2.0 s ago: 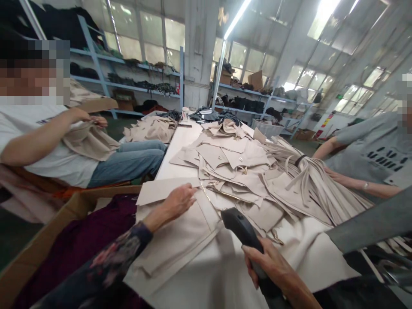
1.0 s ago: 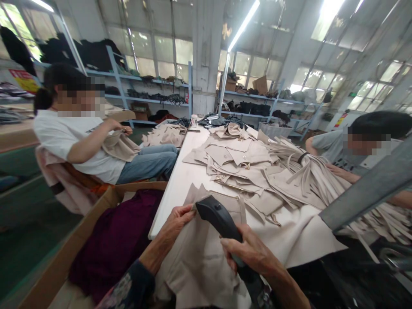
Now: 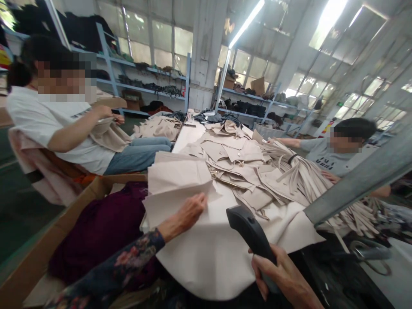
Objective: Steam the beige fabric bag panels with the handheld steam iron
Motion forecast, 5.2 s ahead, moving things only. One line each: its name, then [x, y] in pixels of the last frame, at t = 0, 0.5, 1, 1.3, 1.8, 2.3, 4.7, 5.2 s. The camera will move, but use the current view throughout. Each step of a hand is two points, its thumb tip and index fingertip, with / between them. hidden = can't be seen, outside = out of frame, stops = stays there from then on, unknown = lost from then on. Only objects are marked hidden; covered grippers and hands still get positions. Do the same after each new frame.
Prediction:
black handheld steam iron: [250, 232] [235, 222] [224, 204] [212, 203] [219, 190] [210, 199] hidden hidden
beige fabric bag panel with snap and clasp: hidden hidden hidden hidden hidden hidden [200, 194] [196, 212]
left hand: [198, 204]/[205, 204] [187, 197]/[191, 190] [197, 213]/[198, 201] [196, 211]/[197, 203] [194, 211]/[196, 204] [194, 212]/[196, 205] [179, 204]/[179, 210] [179, 196]/[180, 200]
right hand: [250, 254]/[251, 259] [234, 236]/[237, 243] [223, 213]/[228, 223] [209, 209]/[214, 219] [217, 196]/[223, 207] [208, 206]/[213, 215] unknown

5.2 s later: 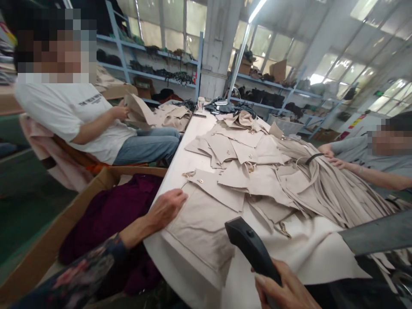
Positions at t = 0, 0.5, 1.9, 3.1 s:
black handheld steam iron: hidden [234, 227] hidden [236, 200]
beige fabric bag panel with snap and clasp: [203, 221] [202, 219] [201, 216] [208, 202]
left hand: [185, 201]/[186, 205] [189, 181]/[194, 181] [183, 167]/[181, 172] [184, 158]/[183, 163]

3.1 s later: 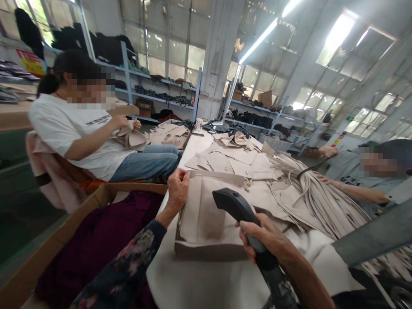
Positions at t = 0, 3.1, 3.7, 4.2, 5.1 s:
black handheld steam iron: [238, 210] hidden [221, 290] [229, 259] [281, 255]
beige fabric bag panel with snap and clasp: [211, 215] [213, 241] [210, 240] [205, 242] [216, 246]
left hand: [189, 174]/[188, 178] [192, 268]/[202, 268] [185, 264]/[192, 269] [186, 266]/[193, 268] [197, 267]/[193, 268]

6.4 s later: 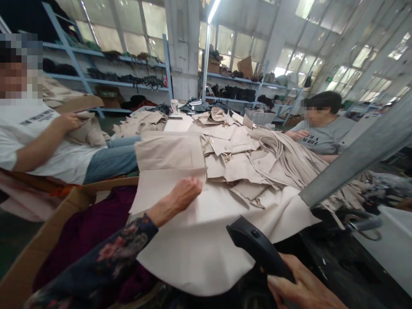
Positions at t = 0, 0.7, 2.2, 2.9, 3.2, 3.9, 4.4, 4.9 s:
black handheld steam iron: [235, 230] [209, 213] [205, 218] [215, 199] [224, 186] [214, 160] [213, 194] [209, 195]
beige fabric bag panel with snap and clasp: [171, 167] [177, 188] [174, 190] [177, 190] [176, 187] [174, 191] stops
left hand: [191, 185]/[195, 189] [187, 222]/[192, 216] [181, 217]/[186, 216] [185, 209]/[187, 214] [196, 192]/[199, 189] [192, 207]/[198, 199] [189, 208]/[198, 201] [187, 207]/[198, 201]

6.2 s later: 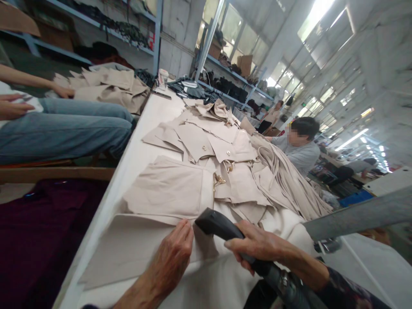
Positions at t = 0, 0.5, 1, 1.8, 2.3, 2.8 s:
black handheld steam iron: [221, 228] [220, 184] [222, 182] [241, 238] [162, 226] [169, 205]
beige fabric bag panel with snap and clasp: [158, 215] [167, 208] [168, 211] [169, 218] [163, 216] [163, 216]
right hand: [227, 246]/[237, 257] [216, 190]/[220, 196] [217, 180]/[221, 185] [243, 255]/[248, 265] [157, 237]/[164, 240] [162, 211]/[171, 216]

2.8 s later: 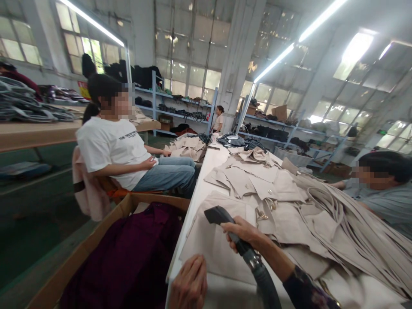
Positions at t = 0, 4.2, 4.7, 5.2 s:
beige fabric bag panel with snap and clasp: [219, 233] hidden [217, 196] [212, 231]

